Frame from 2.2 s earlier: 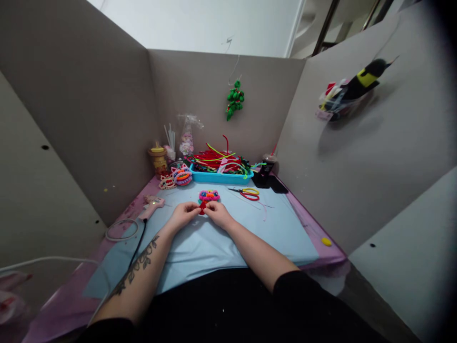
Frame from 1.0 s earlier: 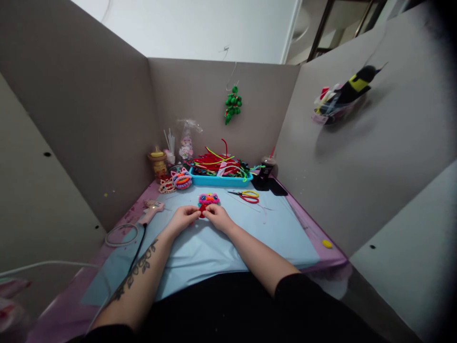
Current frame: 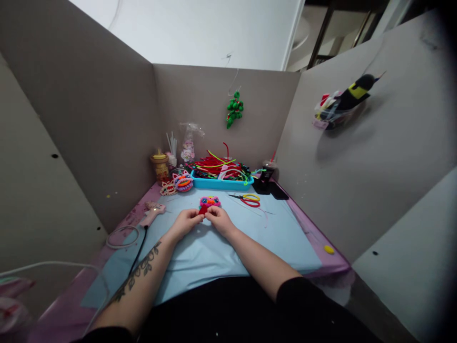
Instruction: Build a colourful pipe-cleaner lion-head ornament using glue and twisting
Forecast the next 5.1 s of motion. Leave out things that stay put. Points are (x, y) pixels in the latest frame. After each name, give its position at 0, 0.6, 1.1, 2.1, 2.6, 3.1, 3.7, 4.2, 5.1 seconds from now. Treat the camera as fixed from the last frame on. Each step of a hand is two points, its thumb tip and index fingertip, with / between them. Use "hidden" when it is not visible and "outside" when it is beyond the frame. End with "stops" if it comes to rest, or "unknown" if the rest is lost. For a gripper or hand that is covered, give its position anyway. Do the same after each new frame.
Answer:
small red pipe-cleaner piece: (203, 211) (202, 220) (204, 214) (205, 210) stops
left hand: (206, 216)/(200, 222) (202, 214)/(201, 216) (203, 215)/(203, 216) stops

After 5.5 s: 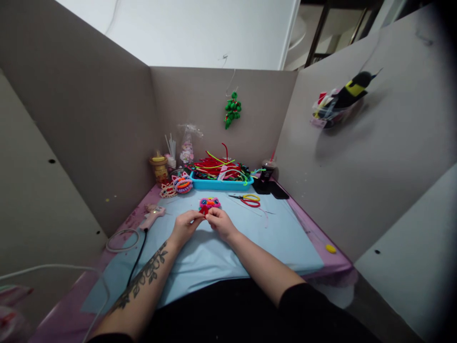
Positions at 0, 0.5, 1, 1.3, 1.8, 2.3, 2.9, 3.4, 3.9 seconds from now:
small red pipe-cleaner piece: (204, 212) (205, 211) (204, 215) (203, 216) (202, 218) stops
left hand: (203, 219)/(205, 218) (202, 215)/(202, 207) (204, 215)/(202, 220) (201, 216)/(202, 213) (201, 218)/(203, 215) (201, 221)/(204, 216) (201, 215)/(203, 211) (203, 218)/(203, 216) (204, 217)/(203, 220)

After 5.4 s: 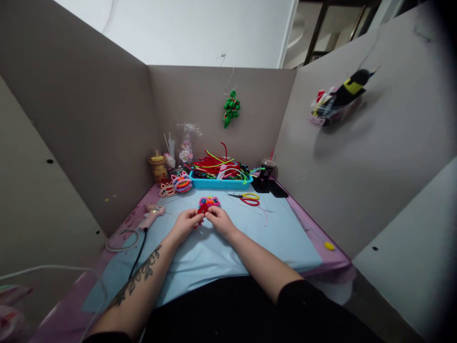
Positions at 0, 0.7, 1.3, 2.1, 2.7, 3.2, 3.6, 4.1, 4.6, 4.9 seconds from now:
right hand: (205, 213)/(209, 218) (209, 212)/(209, 214) (206, 215)/(207, 214) (205, 216)/(207, 215) (207, 212)/(206, 209) (208, 207)/(210, 213) stops

